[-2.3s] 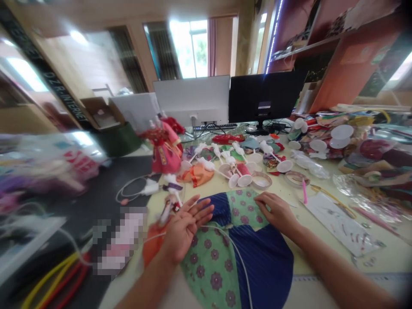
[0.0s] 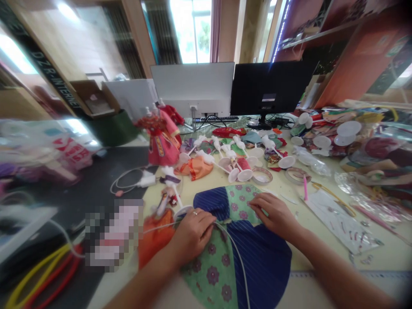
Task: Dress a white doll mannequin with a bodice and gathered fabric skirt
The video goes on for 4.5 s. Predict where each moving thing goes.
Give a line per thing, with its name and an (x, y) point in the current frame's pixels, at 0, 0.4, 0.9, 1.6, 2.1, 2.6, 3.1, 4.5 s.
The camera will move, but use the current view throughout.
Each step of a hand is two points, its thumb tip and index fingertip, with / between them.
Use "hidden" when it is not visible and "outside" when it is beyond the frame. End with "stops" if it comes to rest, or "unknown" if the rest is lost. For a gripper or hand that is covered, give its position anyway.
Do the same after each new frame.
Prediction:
left hand: (213, 227)/(222, 219) (225, 245)/(234, 227) (238, 266)/(234, 252) (239, 267)/(238, 247) (253, 258)/(245, 235) stops
right hand: (254, 206)/(250, 207) (250, 207)/(246, 205) (252, 195)/(250, 198) (269, 247)/(273, 251) (267, 220)/(261, 220) (260, 220)/(254, 222) (254, 220)/(254, 225) (261, 217)/(264, 224)

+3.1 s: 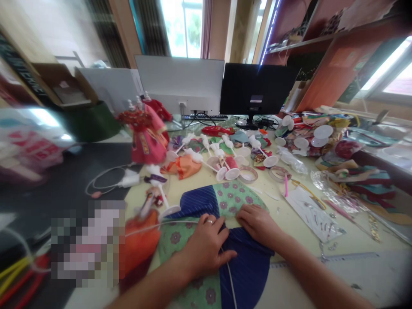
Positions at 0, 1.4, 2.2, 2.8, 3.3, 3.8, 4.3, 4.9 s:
left hand: (238, 254)/(228, 235) (236, 252)/(229, 233) (234, 251)/(229, 233) (228, 242)/(228, 234) (211, 256)/(212, 246) (179, 250)/(186, 237) (179, 250)/(185, 233) (157, 252)/(166, 243)
right hand: (239, 218)/(240, 222) (246, 214)/(249, 221) (289, 207)/(285, 210) (260, 228)/(256, 230) (269, 229)/(267, 236) (258, 254)/(251, 253) (235, 238)/(234, 226) (251, 218)/(247, 213)

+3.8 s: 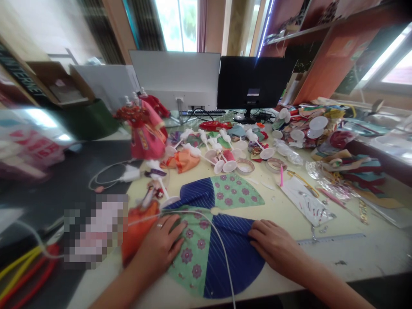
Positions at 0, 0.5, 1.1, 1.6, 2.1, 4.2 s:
left hand: (180, 237)/(186, 225) (180, 237)/(185, 222) (160, 237)/(167, 228) (39, 275)/(47, 263) outside unknown
right hand: (253, 238)/(247, 237) (232, 224)/(231, 214) (247, 206)/(243, 201) (234, 226)/(228, 221) (237, 226)/(231, 220) (236, 218)/(230, 218)

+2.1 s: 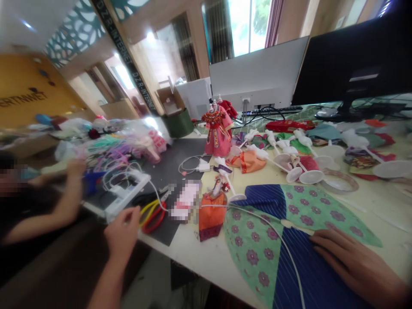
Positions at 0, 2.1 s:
right hand: (321, 252)/(309, 242) (322, 243)/(310, 239)

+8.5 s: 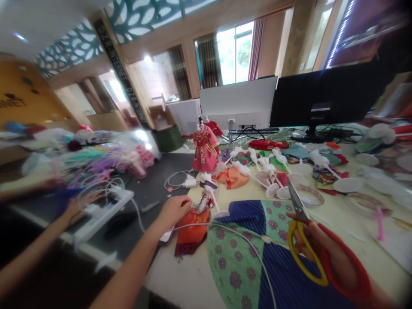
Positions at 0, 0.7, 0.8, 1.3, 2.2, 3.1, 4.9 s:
red and yellow handled scissors: (312, 236) (341, 231) (342, 234) (332, 234) (330, 233) (328, 236) hidden
orange doll dress: (194, 227) (194, 227) (194, 227) (194, 227) (194, 227) (192, 212) (203, 195)
left hand: (189, 202)/(191, 208) (243, 249)/(247, 249) (242, 251)/(246, 250) (163, 200)/(164, 199) (188, 210)/(187, 215) (190, 198)/(189, 203) (186, 188)/(186, 191)
right hand: (310, 221)/(293, 216) (337, 212)/(317, 202) (335, 212)/(317, 202) (325, 213)/(309, 207) (322, 215)/(306, 208) (318, 216)/(305, 209) unknown

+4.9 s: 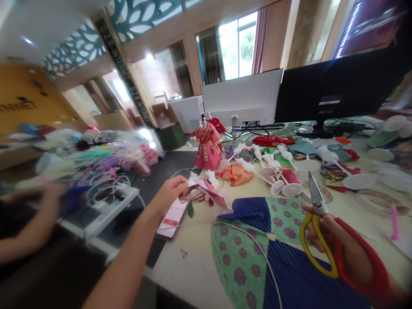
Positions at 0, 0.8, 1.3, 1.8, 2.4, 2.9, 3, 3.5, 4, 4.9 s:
red and yellow handled scissors: hidden hidden (276, 219) (247, 216) (269, 219) (329, 219) (339, 217) (329, 209) (325, 208) (317, 217)
white tape roll: (185, 185) (190, 201) (210, 212) (225, 225) (250, 221) (303, 219) (312, 218) (300, 219) (290, 208) (280, 211)
orange doll dress: (206, 192) (202, 213) (210, 223) (217, 250) (213, 221) (202, 191) (211, 203) (216, 209) stops
left hand: (189, 185)/(190, 188) (186, 186)/(188, 185) (212, 192)/(213, 187) (220, 199)/(225, 195) (210, 212)/(212, 217) (199, 187)/(198, 183) (209, 202)/(206, 198) (283, 226)/(272, 209) (285, 212)/(280, 206) (271, 211)/(261, 191)

